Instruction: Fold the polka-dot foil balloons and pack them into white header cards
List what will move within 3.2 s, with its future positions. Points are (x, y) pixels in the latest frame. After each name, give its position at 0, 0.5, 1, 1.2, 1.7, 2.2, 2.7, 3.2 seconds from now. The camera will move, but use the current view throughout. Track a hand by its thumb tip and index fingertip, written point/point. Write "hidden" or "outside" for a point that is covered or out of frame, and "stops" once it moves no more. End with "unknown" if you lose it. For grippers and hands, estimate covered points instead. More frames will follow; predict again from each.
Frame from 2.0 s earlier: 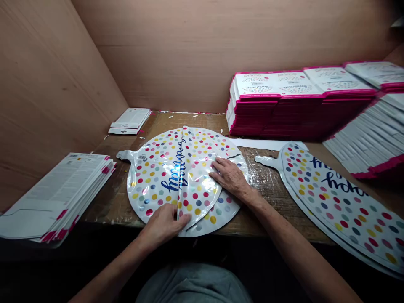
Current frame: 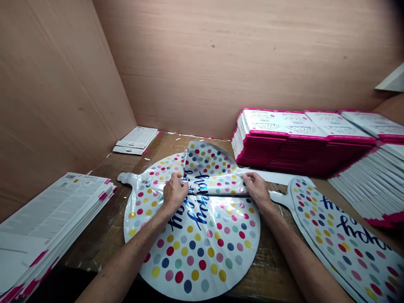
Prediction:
polka-dot foil balloon: (213, 173) (216, 175) (239, 187) (207, 193) (201, 235) (193, 197) (194, 225) (200, 206)
left hand: (186, 182)/(183, 177) (202, 178)/(196, 167) (199, 170)/(195, 171) (208, 198)/(208, 210) (165, 227)/(175, 210) (172, 207)/(171, 204) (167, 217)/(189, 209) (184, 215)/(189, 200)
right hand: (244, 176)/(244, 179) (228, 194)/(219, 184) (241, 213)/(236, 209) (217, 223)/(218, 201) (218, 241)/(204, 234) (205, 198)/(210, 188) (198, 249)/(186, 241) (218, 201)/(225, 215)

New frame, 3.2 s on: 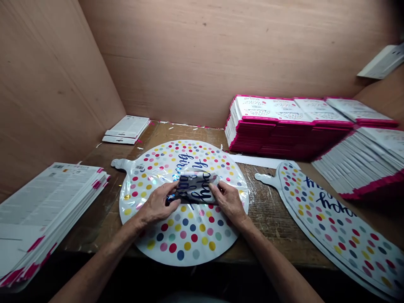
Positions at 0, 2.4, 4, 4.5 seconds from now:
polka-dot foil balloon: (194, 189) (236, 239) (206, 220) (206, 217)
white header card: (41, 210) (169, 213) hidden (182, 179)
left hand: (180, 197)/(183, 184) (184, 192)/(178, 195) unknown
right hand: (211, 184)/(218, 195) (227, 218)/(228, 219) (213, 193)/(214, 199) (204, 250)/(216, 205)

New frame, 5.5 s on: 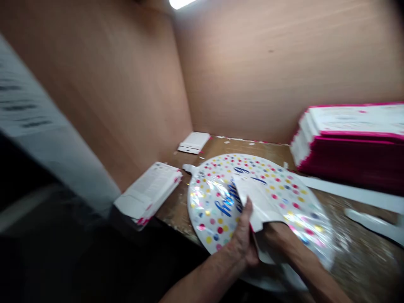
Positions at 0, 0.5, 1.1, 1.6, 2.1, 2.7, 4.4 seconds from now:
white header card: (260, 210) (253, 222) (264, 232) (275, 238) (273, 237) (291, 229) (195, 137)
left hand: (248, 200)/(281, 218) (242, 205)/(235, 204) (274, 229)/(275, 217) (285, 237)/(287, 224) (277, 300)/(277, 275) (275, 247)/(256, 224) (195, 139)/(195, 139)

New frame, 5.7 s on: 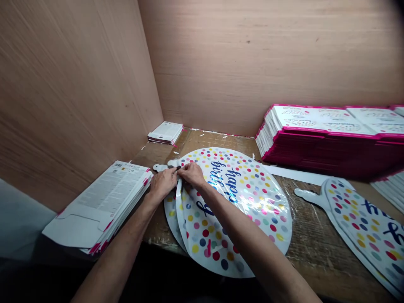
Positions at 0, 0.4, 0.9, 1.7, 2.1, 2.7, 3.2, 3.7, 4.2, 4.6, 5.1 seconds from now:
polka-dot foil balloon: (232, 206) (219, 202) (231, 202) (261, 203) (254, 191) (245, 193) (246, 167) (245, 192) (233, 195) (238, 169) (237, 170)
left hand: (175, 174)/(177, 172) (188, 172)/(186, 171) (223, 301)/outside (269, 221)/(240, 229) (285, 208)/(249, 219) (225, 193)/(224, 195) (221, 175)/(216, 180) (228, 208)/(245, 196) (218, 236)/(240, 208) (217, 174)/(215, 177) (222, 169)/(219, 157)
right hand: (181, 172)/(180, 175) (238, 177)/(239, 185) (258, 182)/(258, 189) (276, 249)/(287, 205) (284, 232)/(297, 211) (276, 185)/(265, 187) (281, 185)/(275, 187) (282, 206)/(285, 183) (276, 217)/(256, 202) (268, 174)/(268, 184) (263, 172)/(266, 183)

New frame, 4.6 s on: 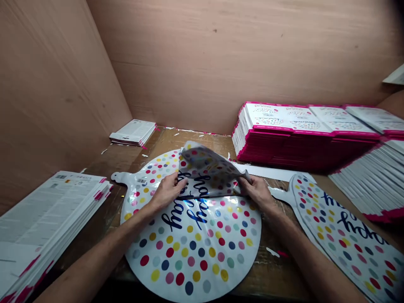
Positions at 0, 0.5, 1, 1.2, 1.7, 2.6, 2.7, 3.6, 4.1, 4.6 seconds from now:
polka-dot foil balloon: (211, 173) (211, 173) (207, 171) (229, 156) (279, 159) (202, 233) (200, 230) (200, 199) (200, 199) (201, 194)
left hand: (186, 181)/(185, 184) (192, 175)/(189, 161) (194, 172)/(186, 162) (195, 171)/(188, 161) (218, 202)/(211, 202) (171, 214)/(171, 209) (164, 233)/(184, 216) (169, 193)/(171, 190) (177, 213)/(180, 214) (187, 188)/(182, 192)
right hand: (239, 177)/(241, 186) (236, 173)/(239, 185) (225, 178)/(218, 176) (257, 151)/(245, 150) (287, 173)/(297, 183) (224, 238)/(208, 227) (221, 240)/(207, 231) (186, 216)/(179, 206) (219, 205)/(210, 207) (216, 182)/(220, 186)

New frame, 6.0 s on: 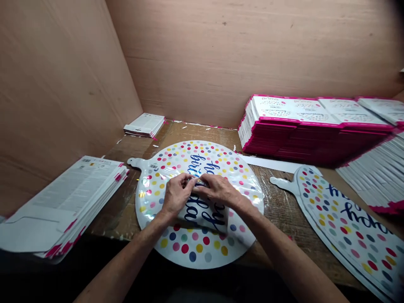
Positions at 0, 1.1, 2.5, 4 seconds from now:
polka-dot foil balloon: (203, 206) (235, 232) (217, 246) (224, 242)
white header card: (63, 200) (173, 214) (166, 196) (166, 180)
stack of white header cards: (67, 207) (67, 207) hidden (89, 188)
left hand: (197, 178)/(197, 180) (185, 179)/(175, 180) unknown
right hand: (197, 188)/(201, 188) (227, 204)/(229, 210) (206, 215)/(209, 222) (223, 210)/(219, 211)

